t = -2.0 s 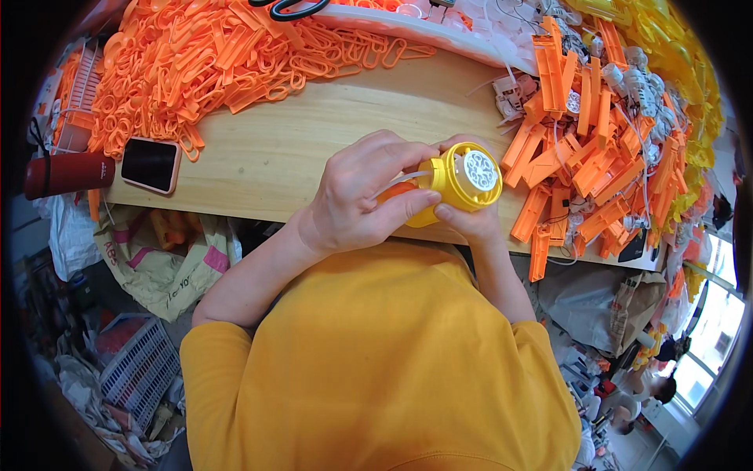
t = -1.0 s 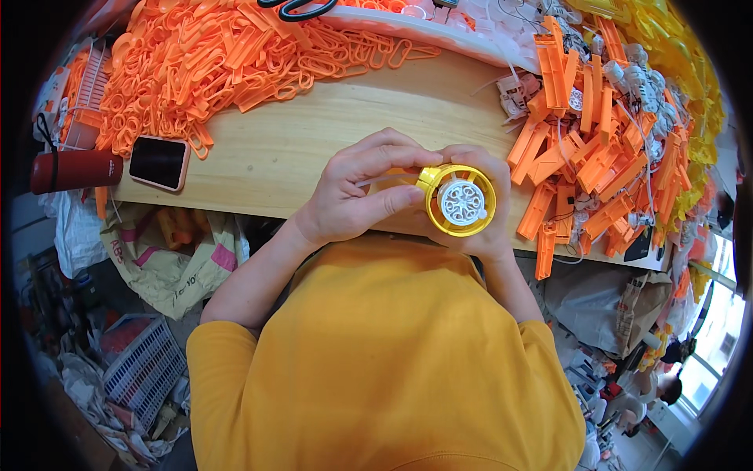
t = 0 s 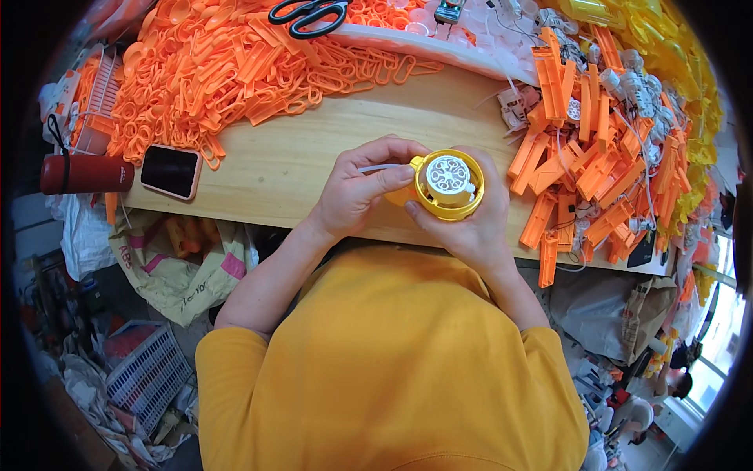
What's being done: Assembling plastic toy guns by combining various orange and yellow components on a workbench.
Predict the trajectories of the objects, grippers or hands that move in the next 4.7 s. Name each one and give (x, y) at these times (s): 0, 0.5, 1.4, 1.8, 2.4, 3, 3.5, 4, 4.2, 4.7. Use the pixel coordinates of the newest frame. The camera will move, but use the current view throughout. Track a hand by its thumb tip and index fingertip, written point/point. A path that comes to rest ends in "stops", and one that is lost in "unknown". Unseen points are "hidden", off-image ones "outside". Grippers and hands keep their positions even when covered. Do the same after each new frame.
yellow toy bubble gun: (445, 188) (455, 193) (453, 200) (444, 216) (445, 217) (441, 196) (451, 197) (438, 213) (443, 204) (432, 187)
left hand: (409, 172)/(426, 155) (422, 191)/(433, 162) (449, 201)/(447, 174) (444, 187)/(450, 161) (438, 174)/(445, 164) (431, 190)/(434, 157) (420, 205)/(427, 169) (404, 227)/(411, 185) (413, 224)/(416, 179) (396, 211)/(402, 164)
right hand: (411, 206)/(445, 152) (423, 212)/(449, 158) (462, 217)/(441, 164) (482, 195)/(435, 159) (492, 174)/(427, 163) (449, 192)/(445, 146) (416, 217)/(458, 157) (404, 239)/(434, 173) (413, 235)/(443, 165) (400, 217)/(426, 154)

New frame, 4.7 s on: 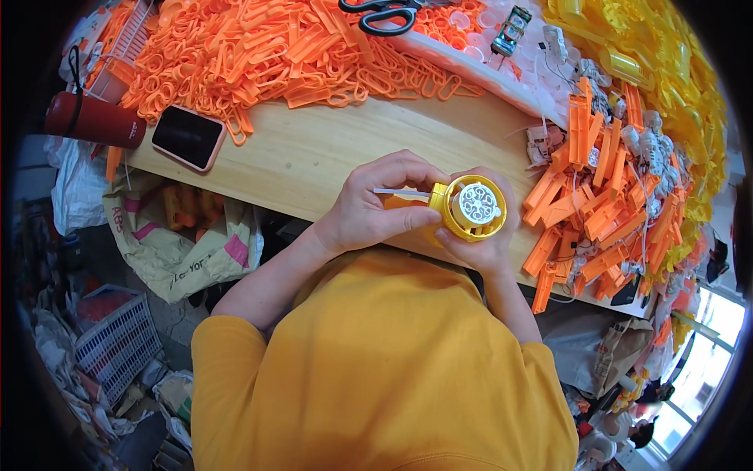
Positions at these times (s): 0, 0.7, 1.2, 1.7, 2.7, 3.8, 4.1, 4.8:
yellow toy bubble gun: (468, 208) (441, 198) (440, 195) (442, 197) (466, 218) (422, 245) (414, 251) (440, 219)
orange nozzle collar: hidden hidden hidden hidden (368, 152) (414, 224) (405, 244) (457, 176)
left hand: (433, 225)/(445, 181) (269, 20)/(266, 11) outside outside (366, 165)/(387, 130) (434, 199)/(460, 191) (422, 224)/(460, 209) (411, 133)/(435, 110)
right hand: (430, 230)/(468, 176) (436, 199)/(460, 157) (441, 192)/(456, 156) (446, 189)/(458, 160) (453, 225)/(469, 175) (397, 251)/(402, 206) (392, 270)/(393, 199) (438, 224)/(429, 170)

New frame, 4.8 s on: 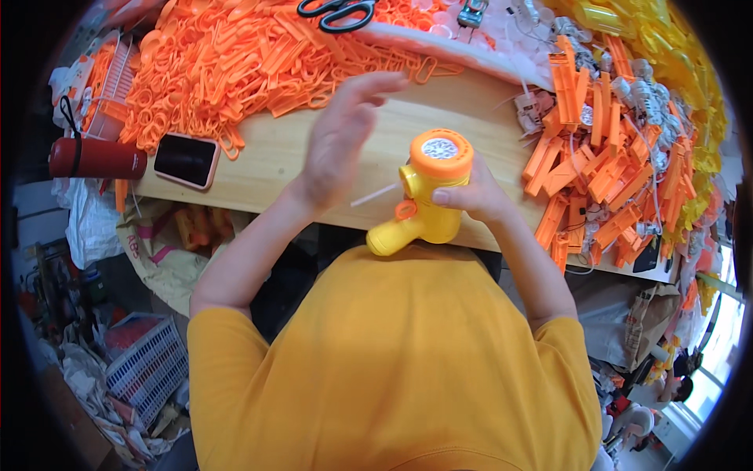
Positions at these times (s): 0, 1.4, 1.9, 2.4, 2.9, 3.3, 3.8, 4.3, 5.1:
yellow toy bubble gun: (431, 198) (390, 130) (388, 137) (384, 133) (374, 164) (368, 182) (354, 159) (371, 145) (390, 186)
orange nozzle collar: (441, 152) hidden hidden hidden hidden hidden hidden hidden (405, 243)
orange dome cap: hidden (227, 8) (245, 7) (341, 82) (355, 150) (345, 172) (352, 153) (371, 135) (378, 129)
left hand: (375, 115)/(403, 90) (316, 93)/(345, 117) (255, 18)/(252, 14) (357, 38)/(362, 49) (397, 89)/(382, 106) (386, 115)/(371, 130) outside (214, 1)/(223, 11) (326, 116)/(334, 137)
right hand: (427, 202)/(415, 152) (392, 175)/(405, 95) (377, 173)/(391, 117) (357, 156)/(378, 110) (337, 175)/(358, 129) (338, 194)/(354, 147) (350, 177)/(360, 136) (361, 166)/(380, 121) (385, 152)/(374, 146)

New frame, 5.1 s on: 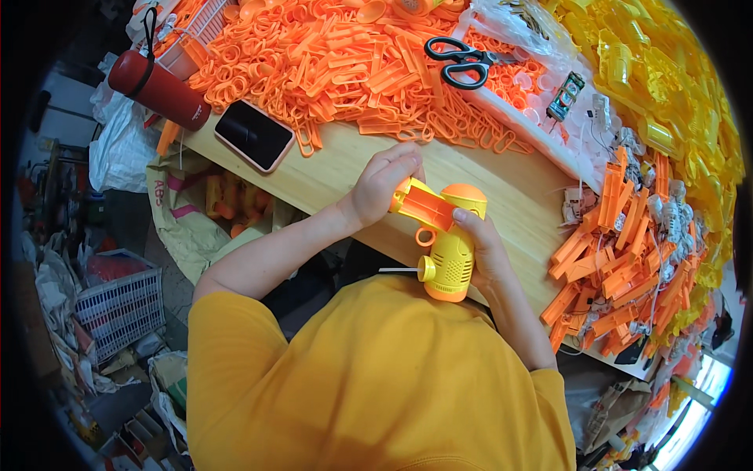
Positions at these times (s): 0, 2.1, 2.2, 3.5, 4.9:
yellow toy bubble gun: (449, 241) (489, 224) (488, 223) (459, 204) (489, 205)
orange nozzle collar: (446, 293) (484, 271) (482, 270) (471, 259) (483, 251)
orange dome cap: (464, 193) (507, 179) (505, 176) (457, 154) (502, 161)
left hand: (416, 159)/(416, 180) (413, 175)/(414, 164) (416, 168)/(419, 156) (422, 102)/(424, 86) (301, 27)/(297, 24)
right hand: (458, 212)/(442, 199) (524, 203)/(478, 192) (523, 203)/(477, 191) (495, 190)/(452, 183) (523, 200)/(488, 186)

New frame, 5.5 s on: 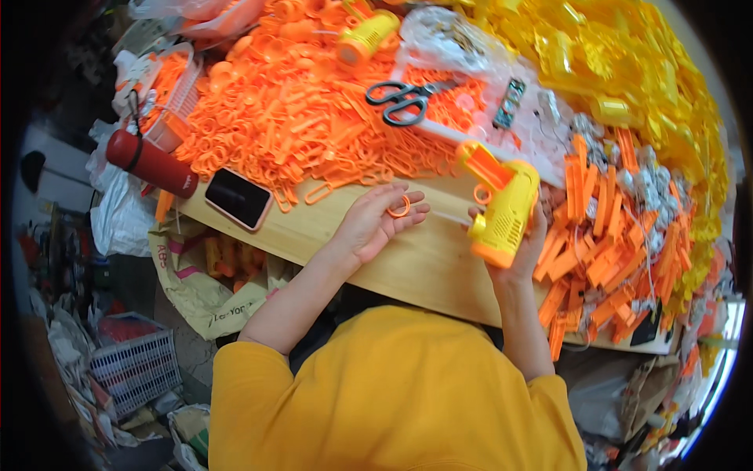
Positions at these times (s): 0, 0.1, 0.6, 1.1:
orange nozzle collar: (492, 254) (491, 254) (477, 263) (479, 242)
orange dome cap: (522, 166) (528, 166) (526, 179) (539, 171)
small orange ring: (399, 206) (412, 211) (455, 216) (471, 209)
left hand: (400, 192)/(408, 185) (407, 195)/(420, 195) (450, 215)/(445, 194) (492, 254)/(475, 199)
right hand: (539, 205)/(502, 184) (540, 205)/(503, 185) (518, 218)/(496, 195) (522, 207)/(497, 182)

